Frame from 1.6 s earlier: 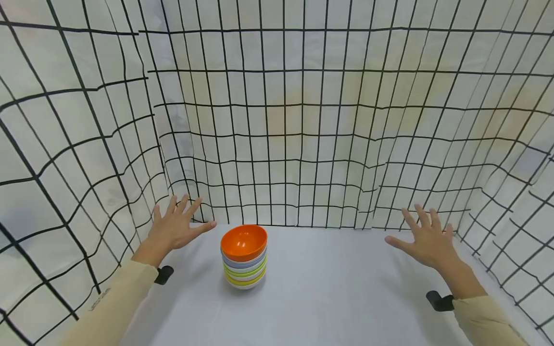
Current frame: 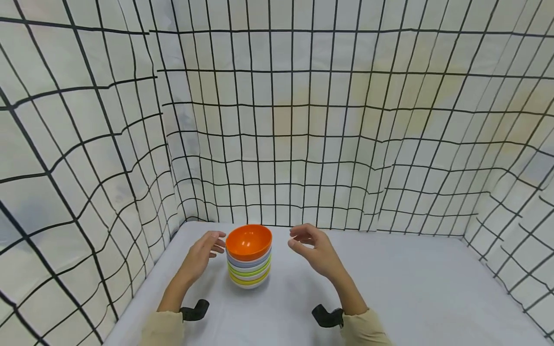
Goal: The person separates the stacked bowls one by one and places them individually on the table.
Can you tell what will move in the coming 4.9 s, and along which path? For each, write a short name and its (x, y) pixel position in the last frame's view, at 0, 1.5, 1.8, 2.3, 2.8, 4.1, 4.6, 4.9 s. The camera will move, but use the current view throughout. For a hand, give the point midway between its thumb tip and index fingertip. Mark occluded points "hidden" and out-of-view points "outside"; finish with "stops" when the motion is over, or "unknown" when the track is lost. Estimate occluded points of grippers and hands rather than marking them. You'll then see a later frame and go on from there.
orange bowl: (248, 241) (248, 241) (249, 241) (249, 240) (250, 240) (253, 236) (263, 229) (273, 225)
left hand: (212, 232) (237, 270) stops
right hand: (278, 236) (245, 238) (243, 238) (243, 238) (240, 239) (244, 234) (255, 227) (264, 225)

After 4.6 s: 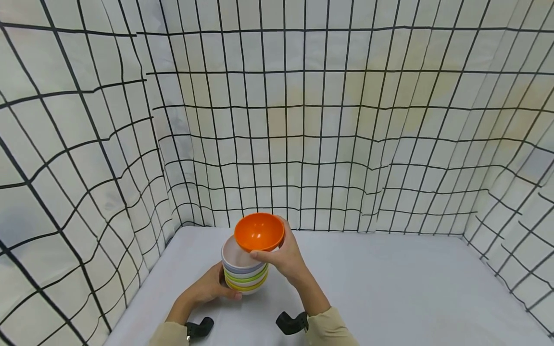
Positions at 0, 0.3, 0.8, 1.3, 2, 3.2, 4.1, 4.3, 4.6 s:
orange bowl: (259, 233) (269, 229) (292, 231) (320, 237) (357, 238) (396, 247) stops
right hand: (250, 231) (260, 229) (283, 229) (311, 236) (347, 235) (388, 248) stops

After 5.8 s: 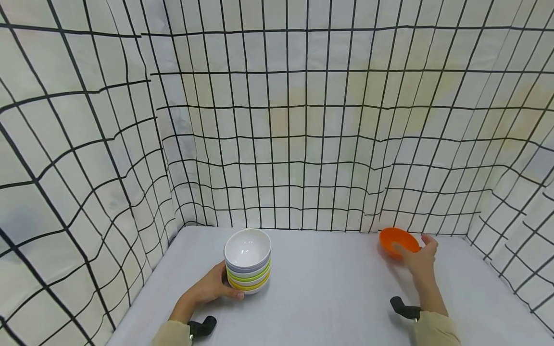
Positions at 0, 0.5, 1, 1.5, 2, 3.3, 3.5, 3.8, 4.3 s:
right hand: (400, 237) (390, 217) (351, 217) (302, 235) (263, 246) (241, 246) stops

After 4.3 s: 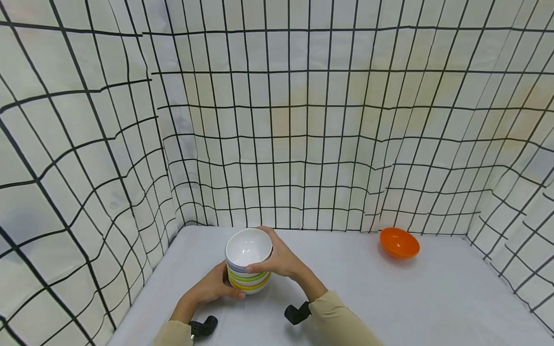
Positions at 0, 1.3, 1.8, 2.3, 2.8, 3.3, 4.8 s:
white bowl: (248, 249) (253, 242) (270, 233) (299, 233) (328, 237) (336, 236) (352, 246)
right hand: (240, 245) (244, 238) (262, 231) (289, 232) (317, 236) (326, 235) (342, 246)

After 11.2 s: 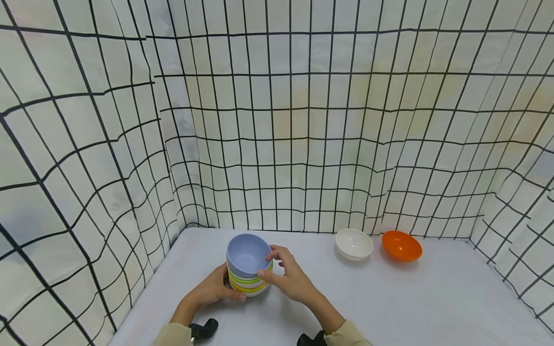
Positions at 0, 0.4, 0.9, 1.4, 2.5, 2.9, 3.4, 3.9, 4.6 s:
blue bowl: (249, 255) (249, 254) (250, 254) (250, 254) (274, 235) (287, 229) (296, 228) (299, 231) (305, 238)
right hand: (252, 264) (245, 263) (241, 262) (241, 261) (264, 242) (277, 235) (287, 231) (292, 231) (298, 237)

